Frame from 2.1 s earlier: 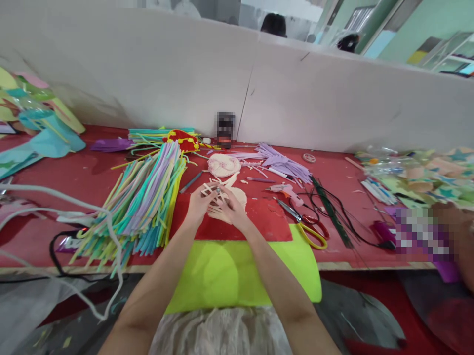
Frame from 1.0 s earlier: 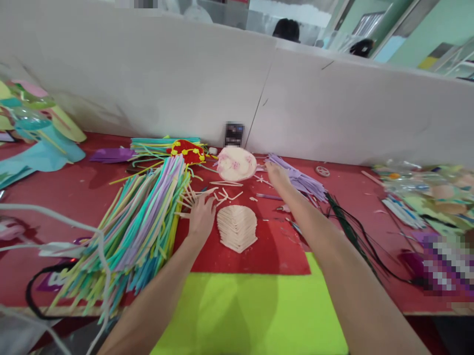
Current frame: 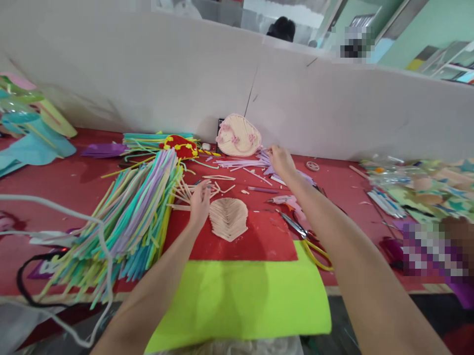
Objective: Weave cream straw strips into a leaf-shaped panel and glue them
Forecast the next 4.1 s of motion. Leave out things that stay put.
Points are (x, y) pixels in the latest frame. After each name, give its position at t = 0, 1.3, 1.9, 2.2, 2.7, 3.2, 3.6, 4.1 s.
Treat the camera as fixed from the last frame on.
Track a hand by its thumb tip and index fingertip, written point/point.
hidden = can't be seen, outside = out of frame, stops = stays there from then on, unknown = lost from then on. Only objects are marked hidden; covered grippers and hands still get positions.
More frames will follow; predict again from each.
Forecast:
cream leaf-shaped woven panel: (228, 218) hidden (229, 223) (217, 209) (191, 206) (231, 223) stops
round fan with pink flowers and handle: (239, 136) (232, 215) (260, 210) (258, 213) (230, 223) (229, 231) stops
left hand: (210, 187)/(210, 181) (221, 204)/(220, 194) (223, 208)/(222, 203) (214, 197)/(211, 194) (184, 189)/(179, 182) (225, 206)/(222, 205) (218, 208)/(220, 199) (220, 203)/(220, 196)
right hand: (268, 152)/(266, 151) (238, 256)/(240, 264) (262, 251)/(265, 258) (260, 256)/(263, 263) (232, 267)/(232, 272) (255, 236)/(251, 251) (242, 232)/(245, 246) (245, 227)/(246, 240)

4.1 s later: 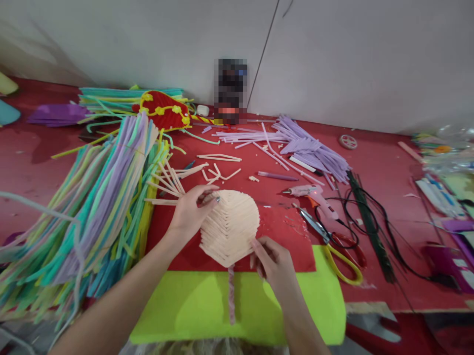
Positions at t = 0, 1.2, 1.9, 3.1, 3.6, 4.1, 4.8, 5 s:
round fan with pink flowers and handle: (230, 231) (230, 231) (230, 231) (234, 223) (232, 215) (234, 214) (237, 218) (236, 217)
left hand: (217, 200)/(218, 189) (202, 194)/(207, 187) (207, 198)/(212, 191) (223, 221)/(222, 206) (223, 218)/(222, 198) (226, 233)/(225, 208) (224, 244)/(225, 214) (223, 242)/(225, 214)
right hand: (251, 240)/(252, 254) (259, 234)/(255, 241) (254, 235)/(252, 238) (261, 226)/(259, 217) (259, 226)/(256, 217) (264, 227)/(261, 216) (265, 236)/(264, 221) (265, 236)/(264, 222)

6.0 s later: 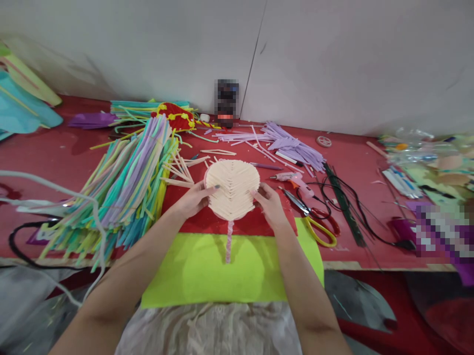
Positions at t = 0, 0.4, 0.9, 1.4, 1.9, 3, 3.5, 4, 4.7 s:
cream leaf-shaped woven panel: (232, 188) (233, 190) (240, 190) (255, 194) (226, 204) stops
round fan with pink flowers and handle: (231, 189) (231, 191) (227, 191) (193, 161) (233, 162) (249, 137) stops
bunch of short cream strips: (180, 173) (180, 173) (180, 173) (180, 173) (180, 173) (183, 168) (182, 168) (206, 157) (227, 170)
left hand: (219, 189)/(221, 182) (218, 185)/(221, 182) (212, 182)/(218, 184) (167, 154)/(174, 144) (211, 159)/(218, 155) (185, 173)/(190, 171) (171, 162)/(175, 159) (177, 156)/(176, 144) (229, 180)/(228, 178)
right hand: (252, 190)/(251, 186) (253, 188)/(255, 178) (263, 186)/(262, 185) (274, 187)/(274, 188) (250, 196)/(246, 196) (225, 148)/(224, 151) (184, 170)/(185, 172) (212, 151)/(214, 155) (238, 172)/(238, 175)

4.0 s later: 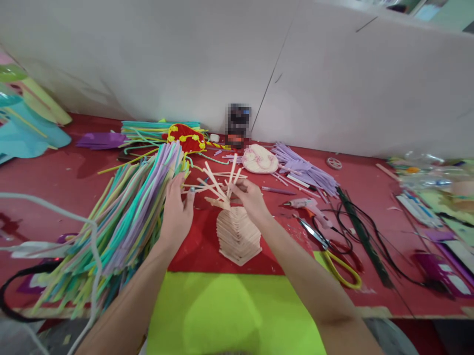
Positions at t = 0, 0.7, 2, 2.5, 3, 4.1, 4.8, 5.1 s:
bunch of short cream strips: (221, 187) (244, 204) (238, 206) (233, 205) (237, 208) (210, 191) (232, 204) (233, 204)
left hand: (193, 191)/(191, 176) (247, 217)/(244, 211) (240, 215)/(239, 211) (230, 206)/(227, 202) (247, 225)/(243, 220) (214, 199)/(209, 194) (227, 213)/(234, 211) (236, 212)/(235, 208)
right hand: (230, 184)/(230, 187) (259, 209)/(257, 210) (250, 210)/(247, 209) (256, 206)/(252, 205) (256, 207)/(253, 205) (258, 206)/(254, 197) (258, 206)/(255, 203) (252, 209)/(249, 206)

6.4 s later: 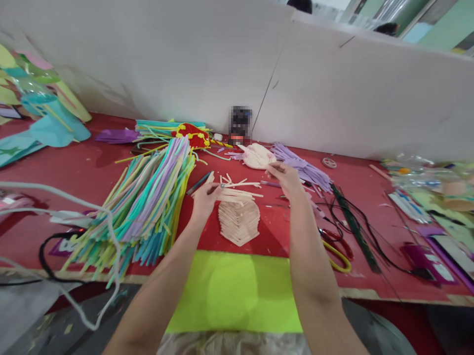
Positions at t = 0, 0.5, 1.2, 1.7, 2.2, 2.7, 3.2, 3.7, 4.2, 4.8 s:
cream leaf-shaped woven panel: (239, 221) (239, 221) (239, 221) (239, 221) (241, 218) (244, 204) (244, 205) stops
bunch of short cream strips: (233, 191) (236, 196) (236, 196) (214, 181) stops
single cream strip: (254, 158) (250, 180) (246, 187) (255, 181) (260, 191) (263, 190) (273, 190) (270, 190) (266, 204) (253, 228)
left hand: (222, 187)/(222, 187) (228, 191)/(227, 189) (225, 190)/(225, 187) (222, 196)/(224, 187) (238, 241)/(247, 229) (240, 221)/(245, 214) (245, 196)/(245, 197) (233, 180)/(235, 178) (226, 195)/(226, 189) (237, 234)/(243, 231)
right hand: (266, 168)/(264, 167) (269, 184)/(265, 185) (261, 186)/(259, 186) (277, 188)/(273, 190) (284, 198)/(280, 202) (286, 198)/(282, 202) (293, 199)/(287, 201) (288, 198)/(284, 202) (275, 201)/(273, 208) (264, 224)/(263, 235)

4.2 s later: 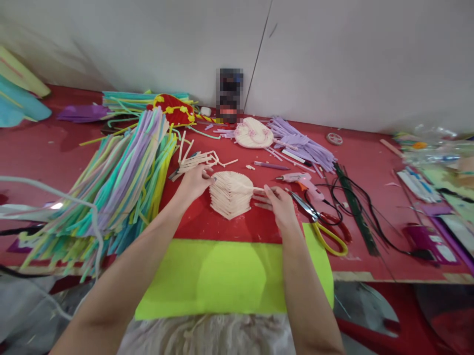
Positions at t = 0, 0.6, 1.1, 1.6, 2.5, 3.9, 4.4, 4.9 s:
single cream strip: (256, 188) (239, 217) (232, 229) (232, 228) (234, 228) (236, 225) (231, 207) (232, 207)
left hand: (213, 179)/(212, 171) (222, 222)/(229, 218) (211, 232)/(218, 230) (215, 229)/(219, 227) (215, 225)/(217, 224) (232, 232)/(233, 232) (219, 209)/(228, 206) (222, 218)/(229, 202)
right hand: (266, 185)/(266, 192) (252, 211)/(252, 222) (240, 218)/(236, 216) (235, 216)/(232, 212) (246, 203)/(241, 202) (239, 224)/(237, 228) (241, 208)/(234, 208) (248, 206)/(240, 204)

